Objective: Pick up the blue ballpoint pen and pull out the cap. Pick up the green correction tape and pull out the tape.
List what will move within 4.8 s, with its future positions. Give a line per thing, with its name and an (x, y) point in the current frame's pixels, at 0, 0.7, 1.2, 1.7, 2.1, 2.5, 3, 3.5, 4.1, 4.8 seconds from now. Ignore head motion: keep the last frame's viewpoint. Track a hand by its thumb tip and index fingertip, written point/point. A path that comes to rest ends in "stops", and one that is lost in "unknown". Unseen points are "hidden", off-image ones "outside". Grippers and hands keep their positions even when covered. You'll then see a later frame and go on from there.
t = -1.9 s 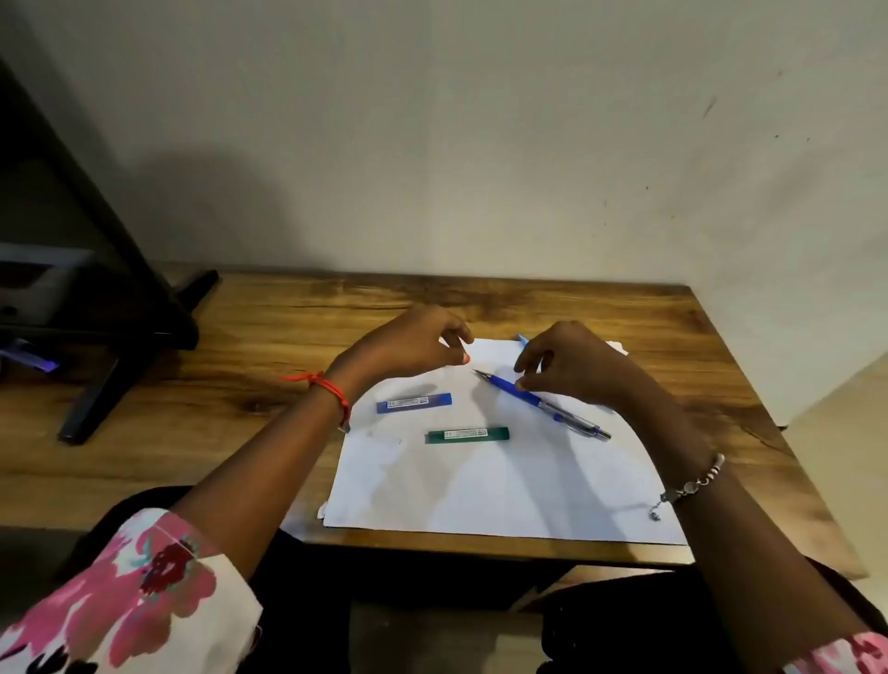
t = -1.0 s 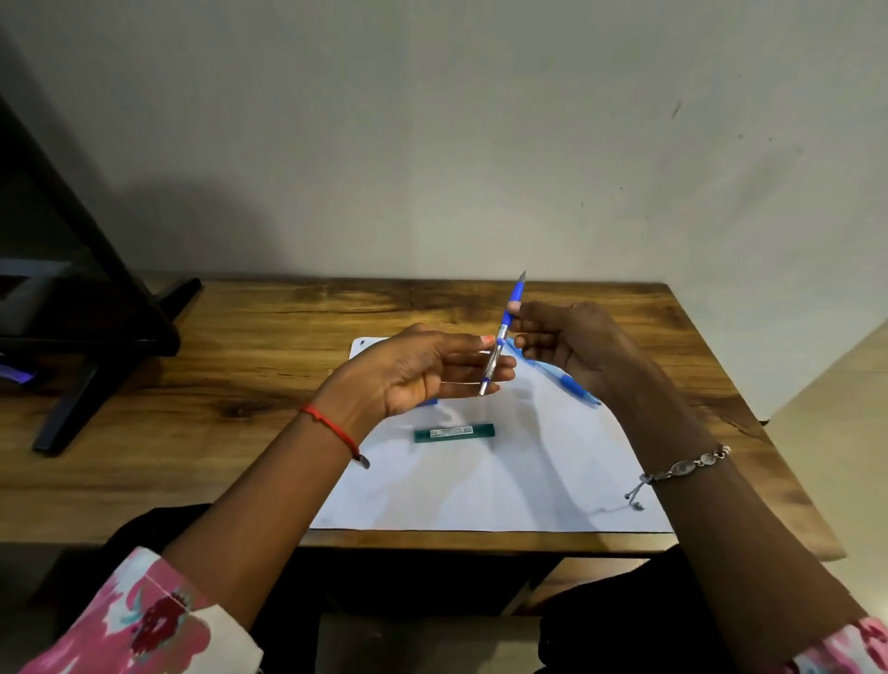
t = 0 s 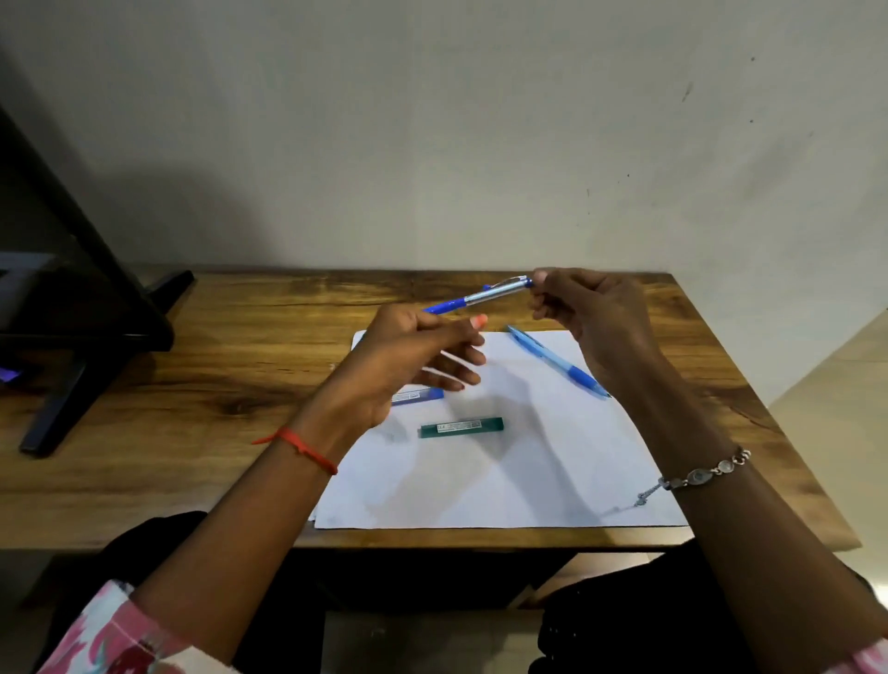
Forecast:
blue and silver mechanical pencil: (463, 302) (483, 338) (496, 338) (486, 340) (485, 344) (485, 346) (454, 346) (454, 346) (457, 371) (460, 385)
silver pencil end cap: (533, 281) (526, 269) (539, 275) (555, 299) (566, 319) (571, 316) (556, 339) (541, 361) (533, 361) hidden
small pencil eraser plug: hidden hidden hidden (528, 288) hidden hidden hidden hidden (525, 393) (525, 393)
left hand: (475, 311)/(477, 331) (492, 318)/(509, 320) (499, 321)/(514, 324) (486, 332)/(503, 332) (484, 334)/(503, 337) (486, 336)/(501, 343) (463, 334)/(475, 340) (459, 333)/(471, 335) (459, 371)/(471, 352) (456, 360)/(461, 335)
right hand: (540, 275)/(532, 275) (522, 264)/(509, 268) (534, 266)/(531, 270) (552, 285)/(543, 284) (528, 295)/(521, 297) (541, 286)/(537, 289) (537, 390)/(531, 394) (535, 396)/(520, 384) (543, 372)/(542, 363) (519, 383)/(515, 379)

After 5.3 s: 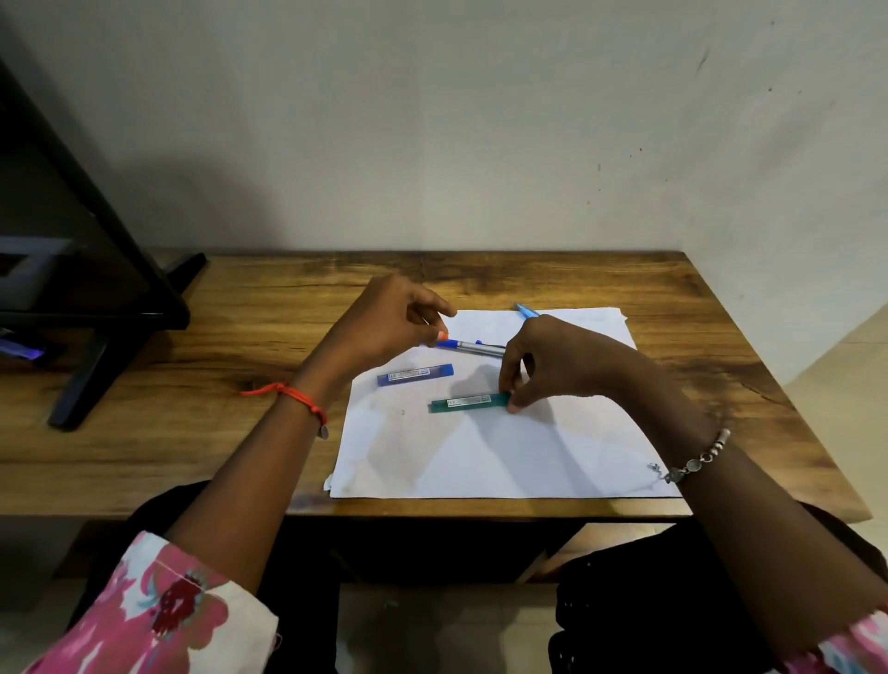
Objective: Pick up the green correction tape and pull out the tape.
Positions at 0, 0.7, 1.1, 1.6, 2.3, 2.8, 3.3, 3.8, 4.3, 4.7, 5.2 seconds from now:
green pencil lead case: (470, 402) (482, 357) (485, 360) (464, 350) (463, 326) (458, 320) (464, 345) (470, 354) stops
green lead case cap: (506, 399) (501, 320) (513, 305) (525, 341) hidden hidden hidden hidden hidden hidden hidden
left hand: (438, 335)/(451, 313) (489, 347)/(509, 352) (491, 348)/(509, 351) (478, 338)/(487, 341) (480, 324)/(483, 321) (479, 321)/(479, 323) (477, 338)/(480, 333) (484, 348)/(487, 339) stops
right hand: (506, 410)/(500, 398) (509, 332)/(491, 314) (519, 294)/(510, 294) (509, 327)/(493, 333) (501, 345)/(490, 343) (499, 347)/(489, 345) (506, 338)/(500, 342) (512, 344)/(504, 346) (517, 344)/(514, 347) (518, 333)/(516, 337) (518, 322)/(521, 334)

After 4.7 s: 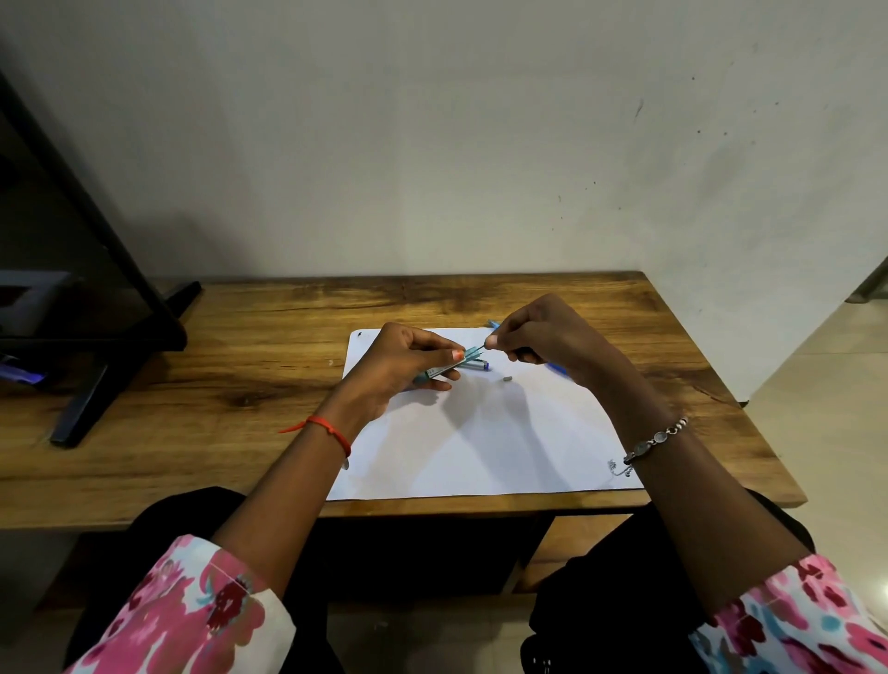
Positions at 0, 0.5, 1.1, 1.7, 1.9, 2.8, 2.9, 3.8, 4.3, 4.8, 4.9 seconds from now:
green lead case cap: hidden hidden hidden hidden hidden (481, 319) (479, 322) (477, 336) (478, 333) (472, 340) (473, 341)
thin pencil lead: (480, 349) (481, 342) (480, 339) (497, 322) (493, 326) hidden hidden hidden hidden hidden hidden
left hand: (459, 359)/(464, 351) (460, 356)/(466, 352) (460, 355)/(465, 349) (458, 343)/(469, 343) (463, 349)/(471, 346) (459, 337)/(467, 336) (460, 337)/(467, 336) (462, 348)/(470, 351) stops
right hand: (490, 345)/(489, 349) (490, 336)/(492, 346) (488, 328)/(495, 346) (511, 305)/(513, 319) (498, 317)/(502, 330) (486, 329)/(480, 320) (485, 331)/(479, 320) (483, 344)/(471, 329) (484, 342)/(473, 327) (478, 349)/(467, 327) (475, 349)/(467, 326)

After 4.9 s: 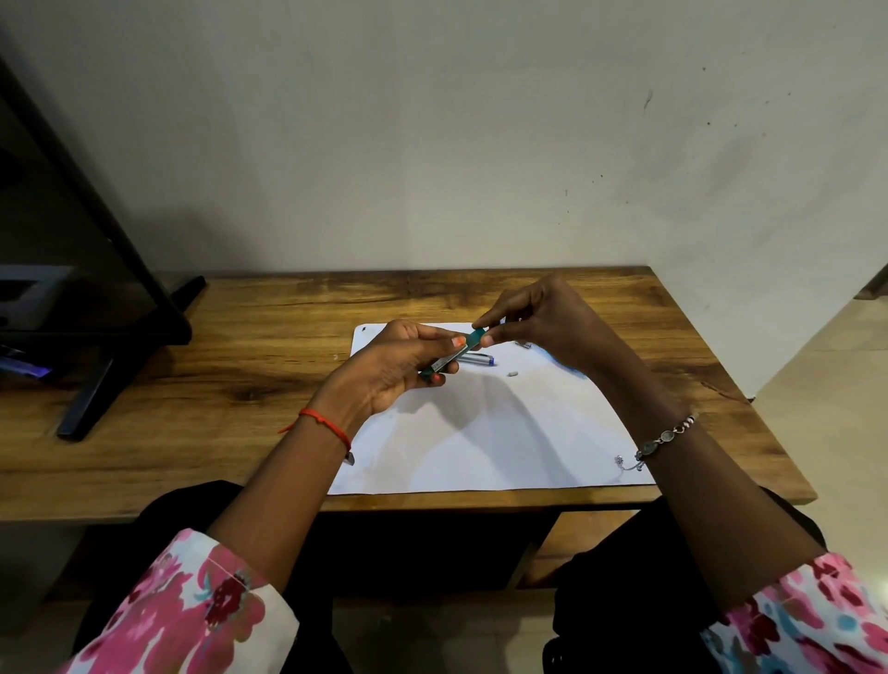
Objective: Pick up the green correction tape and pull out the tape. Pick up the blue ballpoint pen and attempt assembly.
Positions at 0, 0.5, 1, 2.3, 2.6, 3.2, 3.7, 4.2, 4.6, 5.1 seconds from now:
blue and silver mechanical pencil: (470, 359) (470, 359) (470, 359) (473, 300) (473, 300) (475, 306) (472, 305) (470, 306) (474, 313) (475, 313)
green pencil lead case: (452, 354) (455, 402) stops
small pencil eraser plug: (512, 374) (512, 374) (512, 374) (512, 374) (512, 374) (512, 374) (513, 371) (499, 264) (499, 252) (494, 258)
green lead case cap: (479, 335) (488, 397) stops
thin pencil lead: hidden hidden (479, 324) (526, 230) (517, 235) (498, 249) hidden hidden hidden hidden
left hand: (466, 343)/(473, 347) (452, 328)/(457, 332) (466, 336)/(471, 333) (470, 297)/(473, 287) (470, 298)/(473, 288) (474, 302)/(477, 291) (469, 303)/(474, 291) (468, 300)/(476, 288) (473, 305)/(481, 287) (474, 307)/(481, 292)
right hand: (480, 344)/(473, 320) (489, 408)/(480, 391) (485, 324)/(482, 328) (526, 228)/(527, 213) (516, 232)/(522, 212) (487, 260)/(490, 251) (517, 366)/(510, 354) (509, 281)/(501, 270) (506, 254)/(500, 242) (500, 259)/(495, 243)

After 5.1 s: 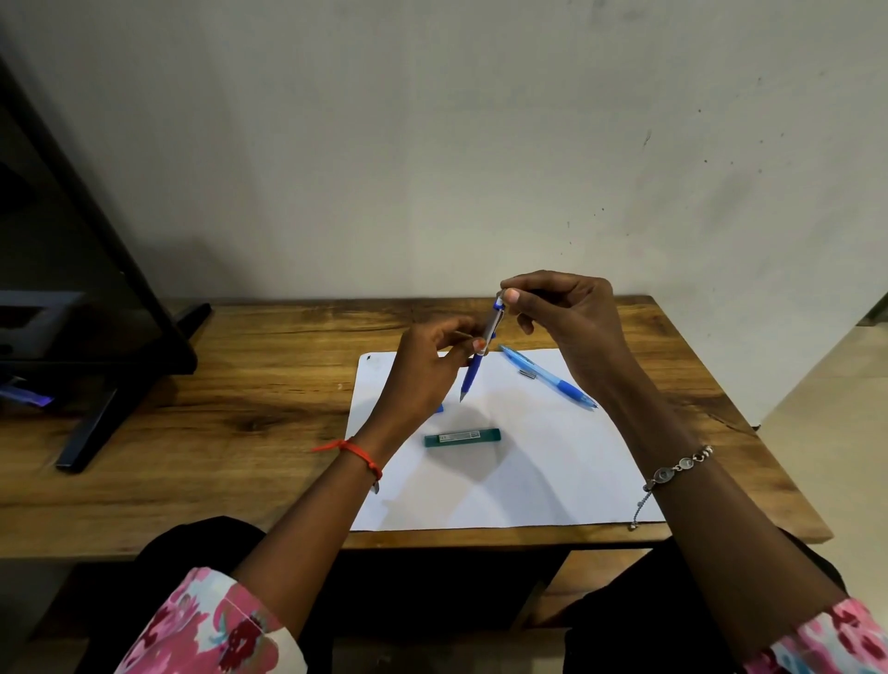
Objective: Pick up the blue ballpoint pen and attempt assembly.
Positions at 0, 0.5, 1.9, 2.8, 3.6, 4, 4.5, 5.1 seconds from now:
blue and silver mechanical pencil: (481, 346) (481, 352) (473, 333) (479, 334) (479, 339) (480, 340) (480, 342) (488, 316)
silver pencil end cap: (527, 374) (527, 374) hidden (509, 239) (493, 265) (495, 268) (494, 275) (489, 238)
small pencil eraser plug: (501, 293) (504, 298) (472, 266) (485, 264) hidden hidden hidden hidden
left hand: (480, 338)/(486, 324) (480, 340)/(489, 326) (468, 318)/(476, 305) (476, 316)/(481, 304) (479, 323)/(484, 311) (477, 324)/(486, 312) (481, 324)/(491, 315) (478, 302)/(494, 293)
right hand: (507, 293)/(502, 278) (508, 301)/(500, 288) (528, 367)/(519, 361) (519, 238)/(516, 223) (498, 257)/(496, 239) (503, 259)/(498, 238) (499, 269)/(493, 258) (488, 256)/(472, 260)

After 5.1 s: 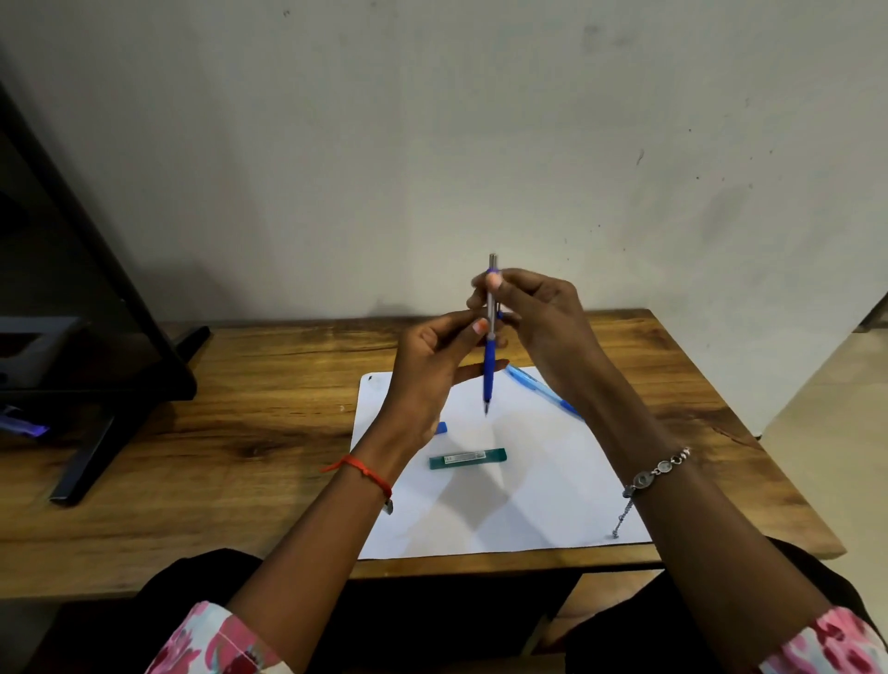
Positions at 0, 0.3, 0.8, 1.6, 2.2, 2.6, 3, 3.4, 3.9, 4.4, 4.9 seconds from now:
blue and silver mechanical pencil: (491, 335) (546, 279) (588, 255) (583, 258) (584, 259) (591, 256) (591, 254) (589, 258) (582, 268) (542, 298) (504, 332)
silver pencil end cap: (493, 260) (577, 196) (632, 160) (625, 164) (628, 166) (640, 161) (642, 159) (640, 167) (646, 203) (609, 276) hidden
left hand: (481, 321)/(496, 311) (484, 332)/(512, 342) (520, 364)/(547, 369) (521, 375)/(552, 374) (522, 383)/(552, 376) (522, 384)/(550, 377) (524, 386)/(552, 379) (525, 386)/(552, 379) (497, 389)/(537, 337) (471, 362)/(492, 321) (439, 356)/(450, 325)
right hand: (490, 276)/(474, 280) (590, 184)/(560, 239) (629, 151)/(610, 216) (625, 155)/(604, 218) (626, 158)/(607, 218) (637, 155)/(611, 214) (640, 155)/(611, 214) (640, 159)/(609, 215) (638, 207)/(605, 236) (579, 275)/(564, 278) (531, 352)/(525, 348)

